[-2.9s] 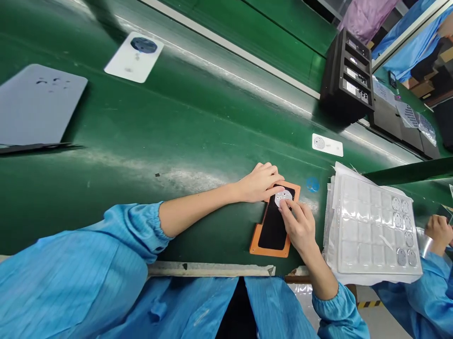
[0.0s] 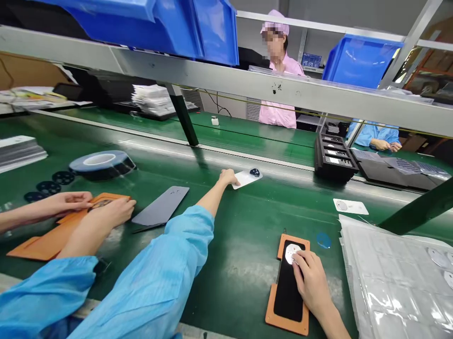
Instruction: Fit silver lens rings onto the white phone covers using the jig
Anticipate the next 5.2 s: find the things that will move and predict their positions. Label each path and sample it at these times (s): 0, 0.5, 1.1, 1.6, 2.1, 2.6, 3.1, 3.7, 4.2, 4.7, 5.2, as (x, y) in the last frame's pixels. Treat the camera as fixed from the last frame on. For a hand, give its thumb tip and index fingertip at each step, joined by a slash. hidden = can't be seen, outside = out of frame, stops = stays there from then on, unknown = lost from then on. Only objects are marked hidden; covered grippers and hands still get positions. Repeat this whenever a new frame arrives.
white phone cover: (246, 177) (304, 221) (298, 227) (304, 226) (304, 232) (286, 207) (296, 273) (297, 273) (295, 280) (298, 271) (301, 239)
round blue protective film: (255, 172) (270, 195) (302, 243) (310, 241) (317, 239) (323, 238) stops
left hand: (249, 173)/(246, 168) (301, 214)/(299, 216) (302, 231)/(300, 238) (300, 233)/(308, 234) (302, 243)/(310, 230) (283, 208)/(283, 204) (282, 270)/(300, 264) (282, 270)/(291, 263) (279, 284)/(290, 265) (281, 277)/(296, 253) (291, 243)/(293, 245)
right hand: (300, 264)/(292, 260) (309, 233)/(308, 227) (301, 237)/(306, 243) (313, 233)/(309, 231) (313, 235)/(308, 233) (333, 244)/(332, 249) (315, 273)/(307, 260) (308, 277)/(297, 264) (311, 289)/(296, 261) (315, 281)/(300, 267) (315, 250)/(319, 249)

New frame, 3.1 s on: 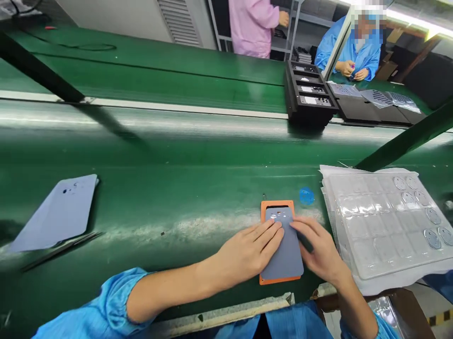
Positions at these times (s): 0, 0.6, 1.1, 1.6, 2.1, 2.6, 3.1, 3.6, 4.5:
white phone cover: (282, 243) (277, 237) (277, 236) (273, 239) (269, 217) (265, 227) (268, 227) (269, 226) (281, 208)
left hand: (265, 244)/(285, 233) (266, 236)/(275, 226) (266, 248)/(275, 228) (266, 248)/(278, 220) (270, 220)/(273, 220) (268, 229)/(273, 230) (270, 224)/(273, 224) (267, 222)/(272, 226) (278, 220)/(271, 224)
right hand: (301, 233)/(292, 224) (294, 237)/(282, 227) (297, 243)/(280, 223) (301, 241)/(284, 233) (299, 213)/(302, 210) (300, 216)/(302, 214) (301, 215)/(304, 214) (300, 216)/(304, 215) (279, 219)/(283, 209)

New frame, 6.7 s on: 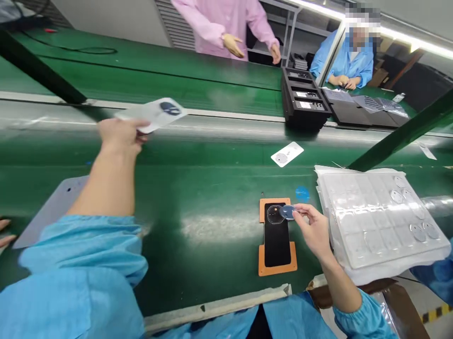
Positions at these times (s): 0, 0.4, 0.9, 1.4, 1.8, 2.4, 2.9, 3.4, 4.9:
white phone cover: (152, 115) (216, 135) (246, 165) (257, 178) (269, 182) (284, 191) (280, 198) (284, 201) (259, 174)
silver lens ring: (288, 212) (274, 214) stops
round blue protective film: (170, 108) (236, 132) (257, 175) (267, 197) (282, 188) hidden hidden hidden (294, 191)
left hand: (155, 121)/(147, 119) (209, 135)/(215, 133) (254, 164)/(256, 161) (275, 189)/(271, 182) (279, 185)/(281, 190) (282, 200)/(289, 193) (281, 205)/(289, 191) (283, 210)/(292, 193) (256, 177)/(264, 174)
right hand: (294, 211)/(292, 209) (281, 224)/(272, 224) (279, 222)/(270, 223) (296, 205)/(290, 202) (288, 196)/(286, 195) (290, 196)/(288, 195) (291, 196)/(288, 196) (293, 196)/(291, 199) (303, 196)/(303, 201)

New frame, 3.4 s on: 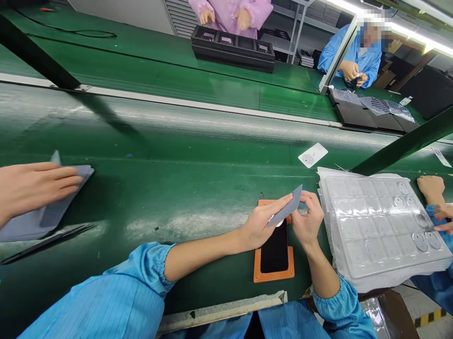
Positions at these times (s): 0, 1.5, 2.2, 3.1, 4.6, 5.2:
white phone cover: (285, 206) (261, 178) (252, 168) (283, 238) (276, 239) (275, 237)
left hand: (283, 215)/(294, 198) (256, 178)/(265, 175) (246, 168)/(254, 166) (272, 237)/(284, 233) (262, 242)/(270, 228) (261, 246)/(270, 229)
right hand: (294, 200)/(292, 203) (305, 201)/(305, 206) (312, 198)/(310, 203) (293, 235)/(280, 223) (292, 244)/(278, 223) (291, 245)/(279, 226)

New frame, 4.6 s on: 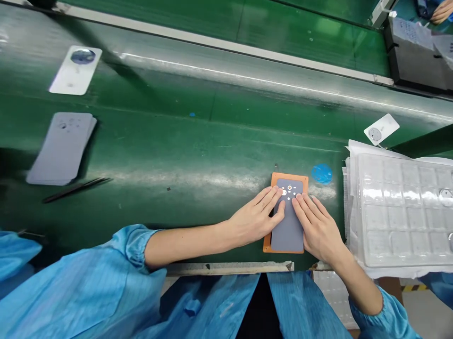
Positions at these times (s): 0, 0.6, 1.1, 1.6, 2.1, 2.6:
white phone cover: (288, 216) (286, 208) (298, 144) (255, 187) (253, 186) (337, 201)
left hand: (273, 215)/(283, 204) (272, 219)/(283, 204) (309, 185)/(304, 169) (306, 217)/(299, 206) (305, 218)/(299, 206) (310, 202)/(312, 196)
right hand: (304, 222)/(292, 200) (303, 222)/(292, 202) (313, 193)/(315, 190) (313, 207)/(307, 208) (311, 207)/(306, 207) (305, 195)/(304, 191)

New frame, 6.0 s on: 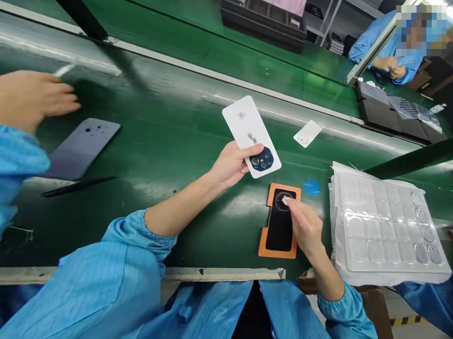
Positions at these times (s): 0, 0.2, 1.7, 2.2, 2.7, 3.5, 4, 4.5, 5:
white phone cover: (251, 136) (249, 134) (282, 177) (288, 185) (292, 186) (294, 189) (299, 188) (289, 178) (275, 152)
round blue protective film: (261, 158) (260, 158) hidden hidden hidden hidden hidden (305, 183) (318, 187)
left hand: (268, 148)/(264, 145) (267, 148)/(264, 145) (288, 182)/(292, 191) (291, 189)/(293, 189) unknown
right hand: (293, 211)/(285, 206) (289, 210)/(279, 205) (294, 187)/(293, 188) (299, 185)/(296, 188) (299, 186)/(295, 189) (299, 187)/(294, 187) (300, 190)/(294, 192) (301, 190)/(296, 192) (322, 193)/(325, 198)

